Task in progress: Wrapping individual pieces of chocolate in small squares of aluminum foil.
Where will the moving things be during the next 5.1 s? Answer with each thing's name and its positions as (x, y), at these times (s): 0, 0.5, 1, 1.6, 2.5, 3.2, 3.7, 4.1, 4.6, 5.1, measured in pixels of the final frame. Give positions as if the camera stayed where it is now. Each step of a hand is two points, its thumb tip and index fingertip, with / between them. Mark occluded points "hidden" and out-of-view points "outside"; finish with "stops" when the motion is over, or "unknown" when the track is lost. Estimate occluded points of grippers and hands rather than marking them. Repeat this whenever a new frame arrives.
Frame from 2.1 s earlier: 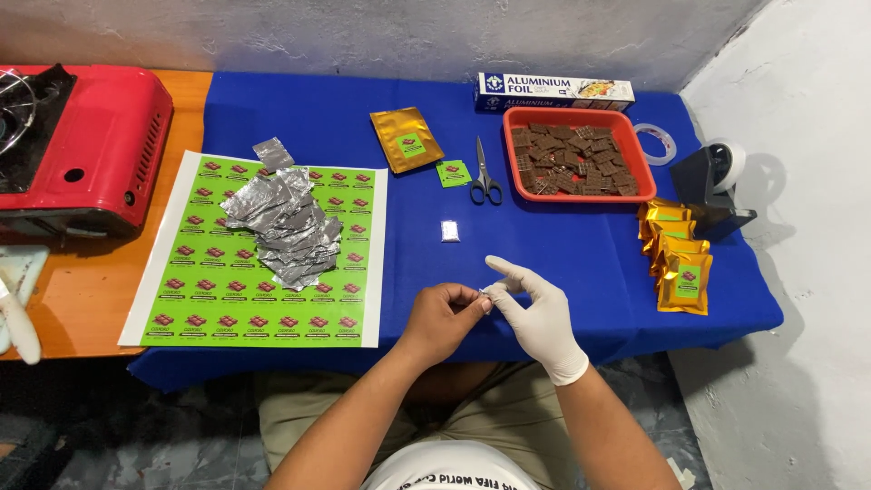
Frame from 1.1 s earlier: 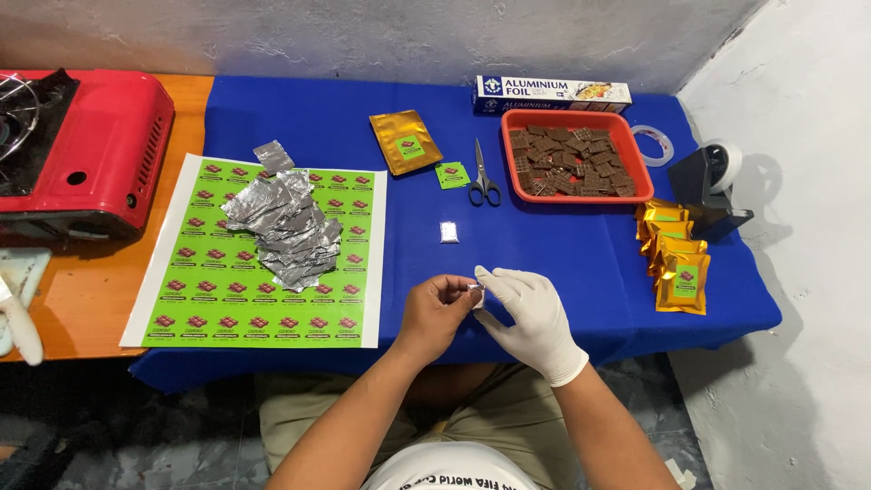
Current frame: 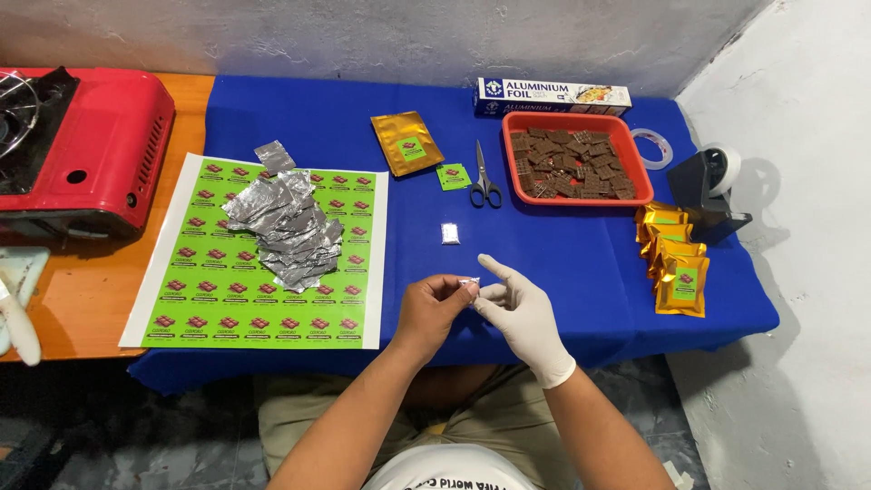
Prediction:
small foil-wrapped chocolate: (470, 286) (480, 231) (477, 225) (471, 231) stops
aluminum foil square: hidden hidden hidden hidden hidden hidden hidden hidden (316, 221) (392, 253)
left hand: (476, 287)/(474, 284) (465, 284)/(443, 268) (467, 289)/(447, 269) (467, 291)/(447, 270) (466, 293)/(447, 273) (399, 260)/(401, 251) (349, 237)/(336, 235) (335, 223)/(332, 226) (304, 230)/(301, 214) (398, 273)/(398, 284)
right hand: (480, 307)/(486, 259) (486, 245)/(493, 209) (481, 241)/(491, 198) (471, 248)/(480, 210) (505, 254)/(504, 237) (513, 281)/(509, 272) stops

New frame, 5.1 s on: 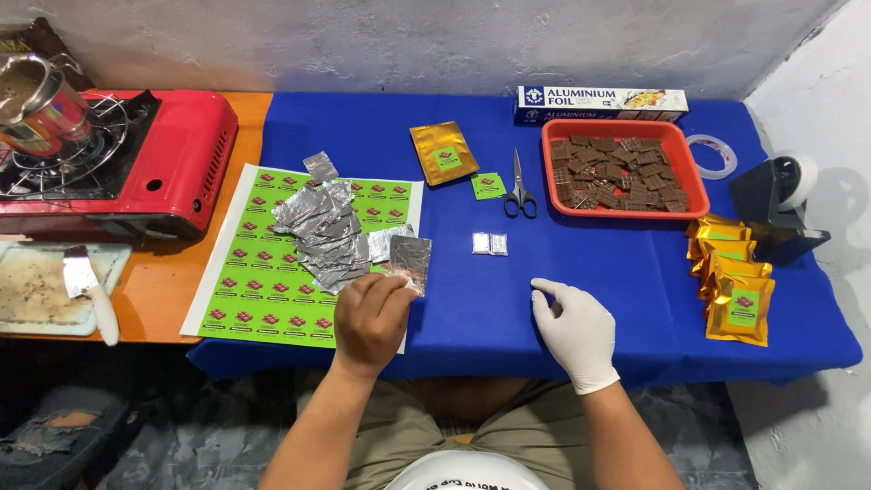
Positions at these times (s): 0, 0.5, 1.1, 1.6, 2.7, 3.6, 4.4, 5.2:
aluminum foil square: (410, 263) (482, 299) (500, 314) (493, 308) (500, 310) stops
brown chocolate piece: hidden hidden hidden hidden hidden (651, 200) (503, 312) (497, 312)
left hand: (415, 282)/(414, 293) (484, 318)/(453, 305) (485, 319)/(480, 299) (486, 318)/(481, 299) (489, 323)/(483, 296) stops
right hand: (537, 295)/(533, 288) (518, 301)/(521, 269) (510, 302)/(504, 267) (503, 306)/(512, 264) (646, 195)/(640, 180) (646, 188)/(657, 186) (506, 323)/(503, 301) (500, 311)/(508, 291)

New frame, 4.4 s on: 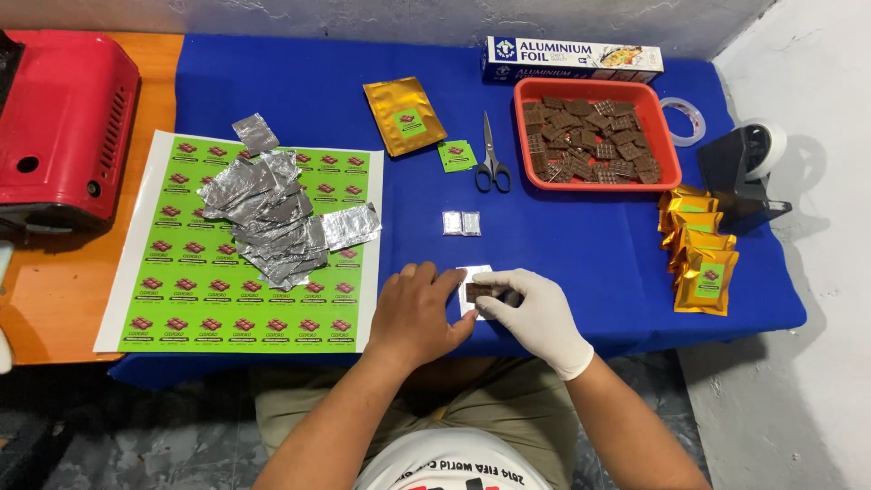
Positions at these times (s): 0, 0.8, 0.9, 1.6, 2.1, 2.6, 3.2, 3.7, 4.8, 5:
left hand: (471, 309)/(458, 276) (469, 311)/(456, 277) (469, 311)/(457, 276) (468, 312)/(456, 272) (448, 267)/(439, 267) (444, 265)/(443, 277) (458, 276)/(455, 270) (459, 303)/(460, 258) (468, 320)/(460, 290) (463, 315)/(451, 308)
right hand: (483, 303)/(479, 279) (476, 292)/(484, 269) (475, 289)/(484, 269) (473, 293)/(489, 256) (467, 292)/(485, 247) (471, 290)/(486, 246) (471, 288)/(486, 247) (471, 293)/(481, 251) (473, 285)/(481, 251) (472, 285)/(481, 248)

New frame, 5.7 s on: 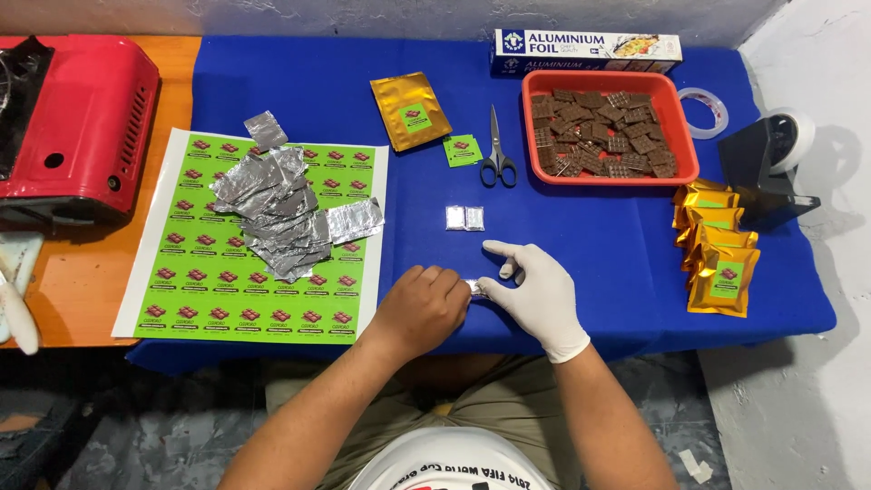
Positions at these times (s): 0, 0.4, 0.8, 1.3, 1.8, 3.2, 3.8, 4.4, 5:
aluminum foil square: (475, 289) (473, 291) (483, 288) (479, 292) (480, 291) (483, 304) (475, 338) (473, 343) (477, 354)
left hand: (469, 292)/(458, 289) (479, 306)/(471, 277) (477, 295)/(472, 281) (472, 288)/(471, 285) (469, 288)/(470, 286) (477, 303)/(469, 316) (479, 347)/(473, 351) (476, 351)/(471, 361) (480, 358)/(472, 365)
right hand: (480, 286)/(489, 250) (484, 283)/(489, 250) (493, 268)/(490, 251) (483, 291)/(487, 254) (489, 301)/(486, 255) (491, 302)/(490, 257) (480, 339)/(476, 279) (475, 331)/(471, 286) (467, 336)/(465, 291)

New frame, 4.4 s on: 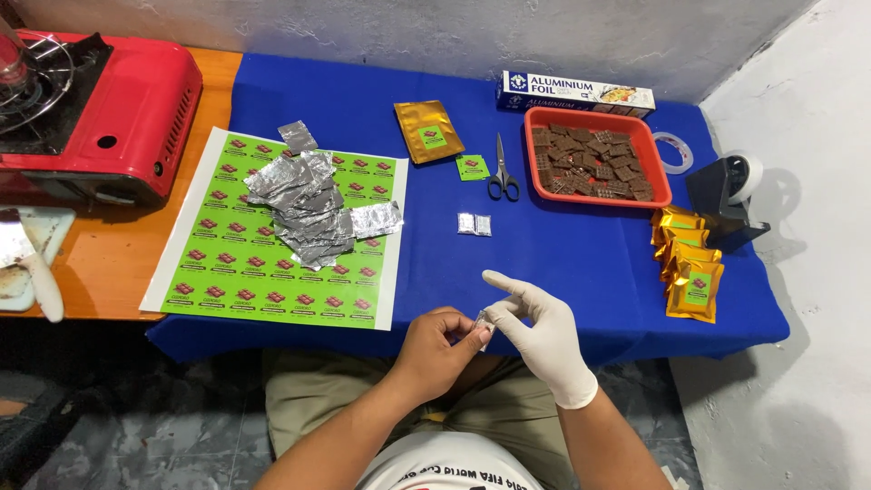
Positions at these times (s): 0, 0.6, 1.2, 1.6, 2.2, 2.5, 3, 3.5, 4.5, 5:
right hand: (488, 313)/(485, 275) (481, 319)/(478, 281) (493, 318)/(483, 285) (489, 338)/(483, 316) (487, 328)/(491, 290) (489, 326)/(486, 293) (490, 326)/(484, 293) (483, 323)/(477, 292) (497, 318)/(492, 287) (489, 332)/(489, 299)

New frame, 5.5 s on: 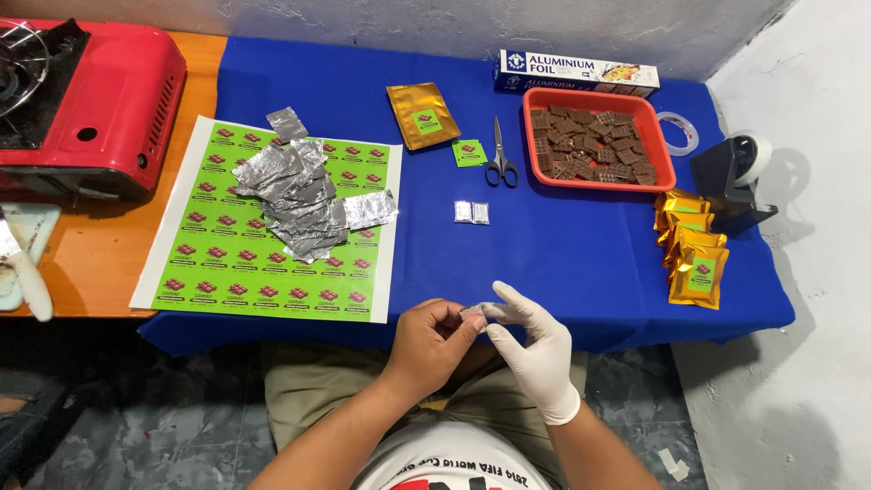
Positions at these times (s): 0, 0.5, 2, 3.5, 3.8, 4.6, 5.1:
aluminum foil square: (474, 316) (481, 328) (480, 326) (480, 323) (471, 320) (474, 304) (504, 212)
left hand: (481, 321)/(474, 331) (484, 339)/(482, 336) (481, 336)/(476, 343) (484, 333)/(482, 314) (476, 323)/(470, 313) (489, 312)/(483, 307) (473, 301)/(448, 268)
right hand: (487, 327)/(499, 285) (484, 328)/(495, 281) (493, 316)/(499, 270) (491, 325)/(493, 274) (475, 339)/(487, 286) (474, 320)/(472, 285) (509, 230)/(508, 178)

